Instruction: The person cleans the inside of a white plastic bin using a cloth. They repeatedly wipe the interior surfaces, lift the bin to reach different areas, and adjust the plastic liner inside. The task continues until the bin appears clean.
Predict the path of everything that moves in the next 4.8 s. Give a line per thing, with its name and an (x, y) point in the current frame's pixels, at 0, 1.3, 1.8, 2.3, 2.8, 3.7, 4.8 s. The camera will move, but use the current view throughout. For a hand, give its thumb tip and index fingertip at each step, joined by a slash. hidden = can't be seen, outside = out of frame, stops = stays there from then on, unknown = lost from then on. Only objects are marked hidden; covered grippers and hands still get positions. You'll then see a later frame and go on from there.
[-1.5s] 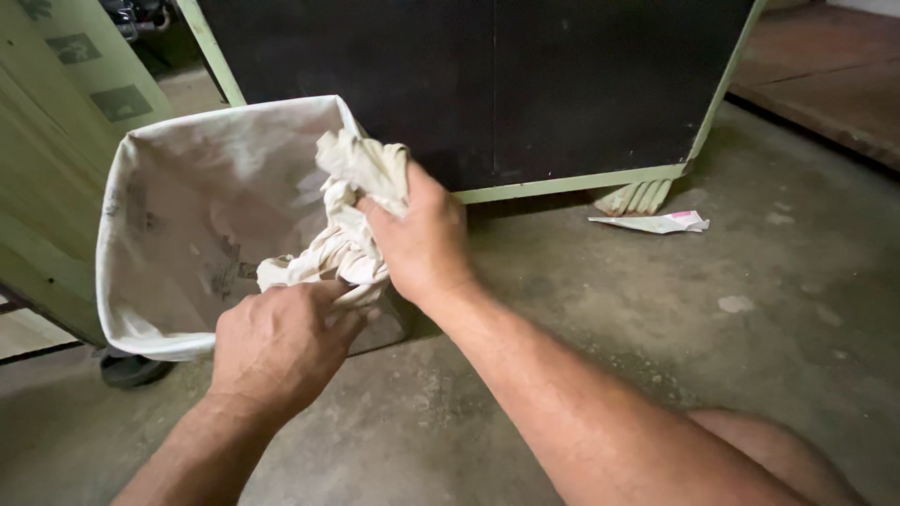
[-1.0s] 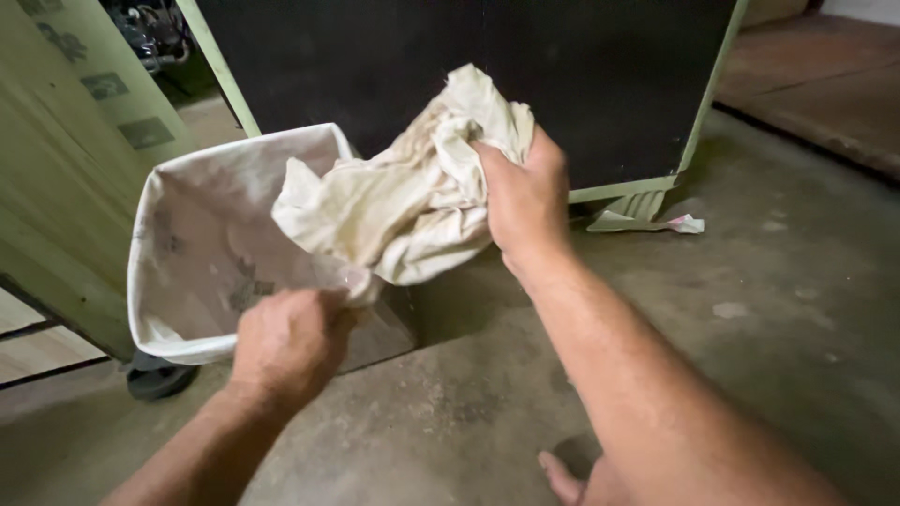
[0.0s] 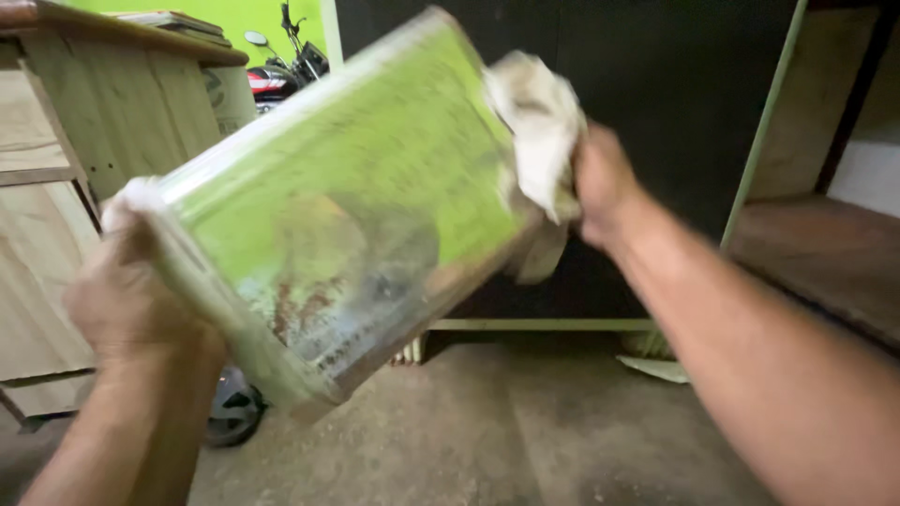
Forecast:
square bin with white plastic liner: (337, 218) (276, 296) (307, 385) (344, 383) (349, 421) (339, 409) (352, 369)
off-white cleaning cloth: (534, 148) (512, 290) (471, 432) (448, 477) (280, 329) (308, 309) (377, 405)
left hand: (109, 206)/(158, 187) (386, 302)/(376, 306) (411, 438)/(410, 435) (279, 383)/(232, 362) (279, 401)/(247, 412) (244, 449)/(232, 408) (262, 399)/(261, 391)
right hand: (556, 118)/(522, 128) (528, 248)/(526, 225) (401, 382)/(446, 361) (419, 399)/(459, 402) (367, 276)/(371, 262) (386, 329)/(364, 314) (398, 385)/(373, 382)

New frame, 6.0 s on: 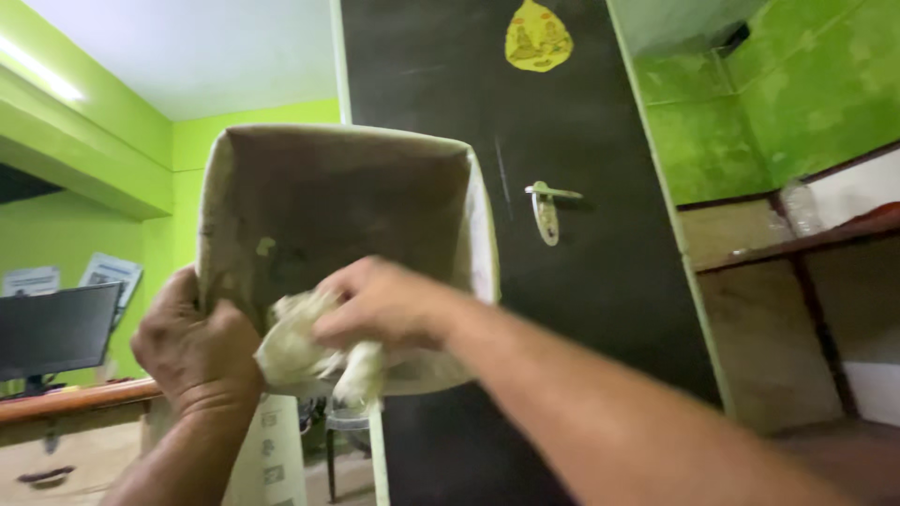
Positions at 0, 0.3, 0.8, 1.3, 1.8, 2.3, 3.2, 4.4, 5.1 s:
square bin with white plastic liner: (349, 253) (354, 268) (356, 283) (372, 288) (359, 273) (372, 258) (380, 255) (348, 221) (270, 222)
off-white cleaning cloth: (316, 349) (341, 354) (289, 366) (268, 325) (317, 380) (360, 282) (334, 320) (346, 290) (325, 283)
left hand: (223, 280)/(225, 282) (224, 281)/(226, 270) (228, 304)/(233, 308) (237, 314)/(245, 295) (248, 289)/(245, 273) (257, 253)/(246, 246) (258, 248)/(256, 228) (319, 312)/(316, 333) (299, 314)/(322, 290)
right hand: (320, 333)/(317, 325) (350, 350)/(346, 326) (311, 359)/(273, 338) (296, 318)/(271, 285) (332, 369)/(297, 364) (347, 336)/(348, 293) (385, 342)/(379, 349) (338, 351)/(336, 334) (339, 293)/(336, 272)

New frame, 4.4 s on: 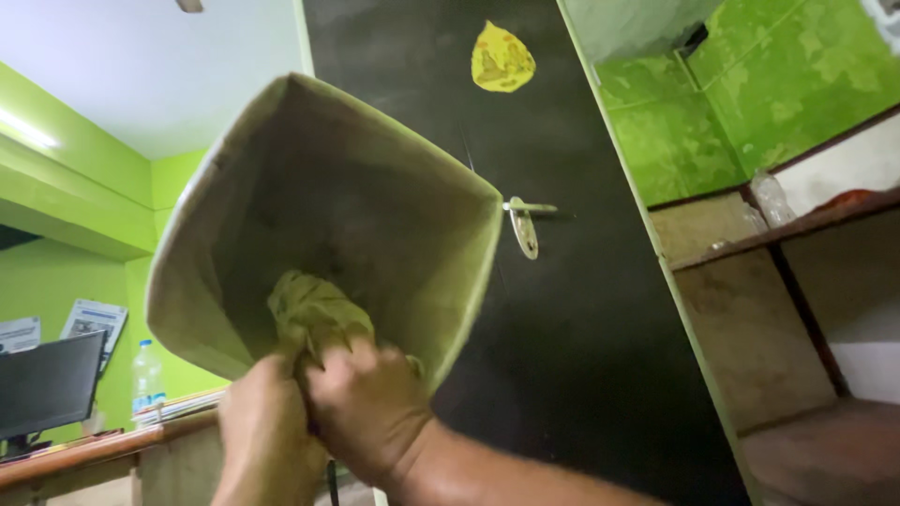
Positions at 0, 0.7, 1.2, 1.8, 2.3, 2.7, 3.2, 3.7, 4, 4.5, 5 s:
square bin with white plastic liner: (326, 242) (244, 248) (238, 231) (211, 207) (241, 185) (202, 224) (231, 297) (270, 443) (319, 491) outside outside
off-white cleaning cloth: (321, 316) (305, 308) (323, 250) (293, 172) (235, 256) (232, 315) (281, 390) outside outside outside outside
left hand: (298, 340)/(297, 361) (277, 343)/(303, 316) (274, 348)/(289, 324) (263, 325)/(276, 302) (271, 318)/(281, 297) (255, 331)/(262, 307) (264, 398)/(271, 377) outside outside outside outside
right hand: (313, 383)/(311, 364) (318, 319)/(317, 296) (271, 265)/(268, 225) (290, 226)/(294, 205) (273, 229)/(277, 217) (275, 264)/(282, 256) (268, 360)/(284, 364) outside outside outside outside

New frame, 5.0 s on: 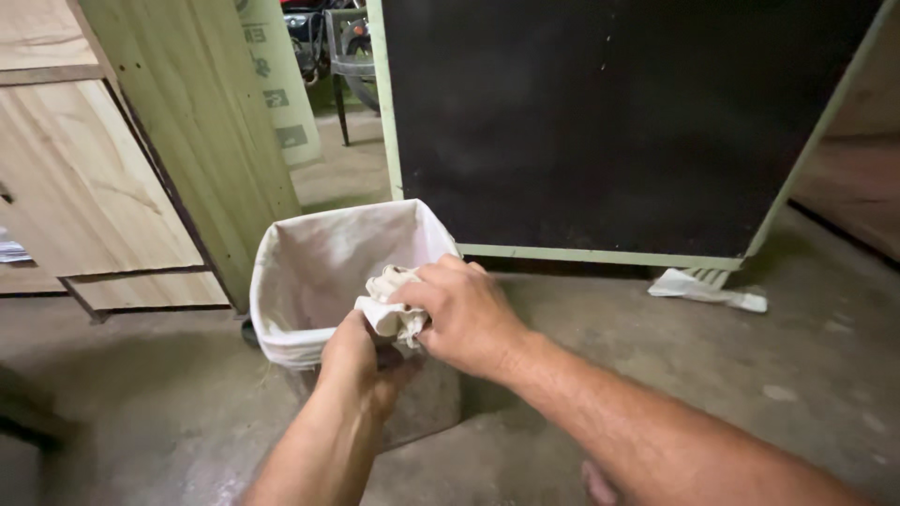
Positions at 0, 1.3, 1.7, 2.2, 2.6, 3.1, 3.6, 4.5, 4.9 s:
square bin with white plastic liner: (359, 312) (357, 302) (364, 314) (362, 308) (366, 310) (366, 312) (381, 309) (387, 305) (371, 307)
off-white cleaning cloth: (394, 306) (374, 390) (374, 460) stops
left hand: (371, 304)/(391, 299) (356, 343)/(335, 340) (367, 344)/(345, 342) (370, 343)/(348, 339) (378, 338)/(350, 330) (384, 340)/(358, 335) (411, 342)/(381, 336) (449, 335)/(420, 315) (452, 336)/(410, 337)
right hand: (420, 324)/(395, 303) (409, 406)/(386, 393) (369, 327)/(380, 310) (377, 321)/(371, 315) (413, 302)/(414, 292) (418, 302)/(424, 298) (410, 318)/(439, 315) (441, 287)/(439, 295) (439, 242)/(431, 238)

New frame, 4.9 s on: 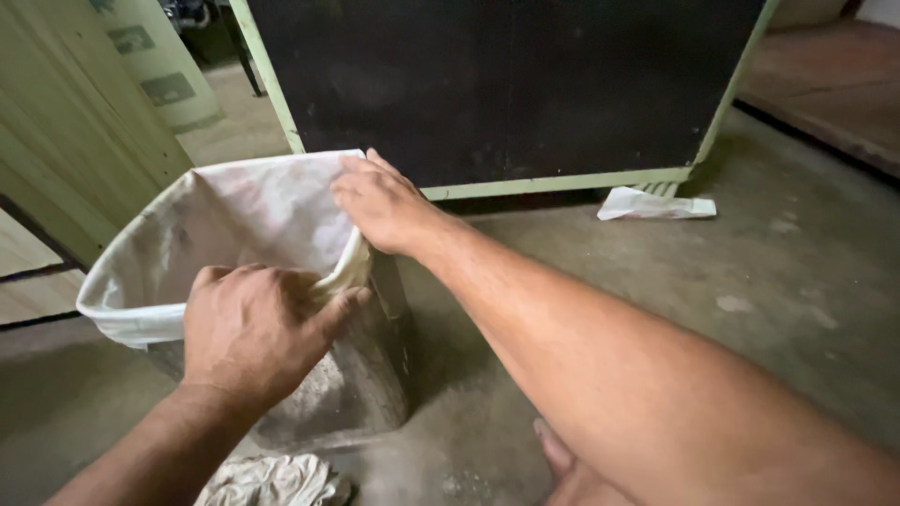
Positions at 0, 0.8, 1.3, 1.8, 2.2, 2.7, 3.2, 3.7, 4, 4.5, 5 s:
square bin with white plastic liner: (253, 288) (251, 301) (252, 285) (259, 285) (190, 354) (241, 342) (249, 334) (257, 325) (263, 326) (241, 342) (253, 351)
left hand: (358, 309)/(310, 317) (362, 315)/(321, 311) (371, 302)/(331, 292) (369, 302)/(337, 310) (372, 271)/(354, 294) (259, 206)/(269, 188) (247, 210)/(254, 202) (261, 207)/(265, 196) (245, 208)/(253, 207) (204, 213)/(209, 203) (227, 203)/(229, 198)
right hand: (335, 193)/(330, 189) (300, 204)/(334, 155) (333, 199)/(358, 162) (360, 227)/(389, 217) (339, 223)/(334, 219) (304, 196)/(299, 198) (302, 197)/(299, 199) (287, 193)/(287, 196) (304, 197)/(305, 196) (284, 194)/(290, 193) (260, 199)/(278, 195)

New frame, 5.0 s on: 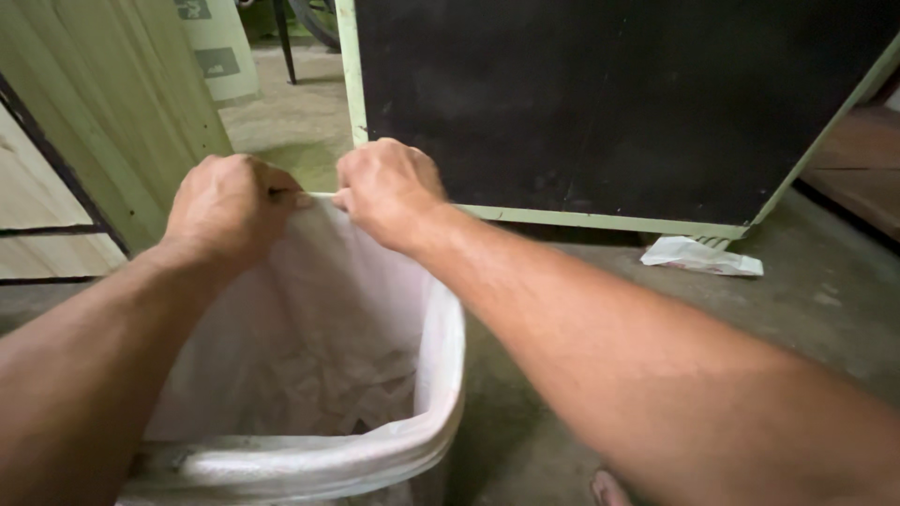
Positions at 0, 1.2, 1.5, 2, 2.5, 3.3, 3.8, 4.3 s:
square bin with white plastic liner: (298, 358) (294, 359) (285, 358) (293, 361) (315, 365) (312, 371) (314, 359) (318, 359)
left hand: (293, 198)/(294, 193) (260, 192)/(272, 192) (237, 198)/(251, 195) (239, 220)/(215, 214) (241, 221)/(209, 222) (224, 253)/(215, 248) (187, 288)/(185, 285) (185, 276)/(182, 274)
right hand: (331, 200)/(348, 197) (365, 194)/(367, 199) (381, 198)/(381, 197) (389, 200)/(391, 201) (236, 205)/(227, 203) (242, 224)/(258, 214) (247, 224)/(273, 202) (240, 225)/(258, 201)

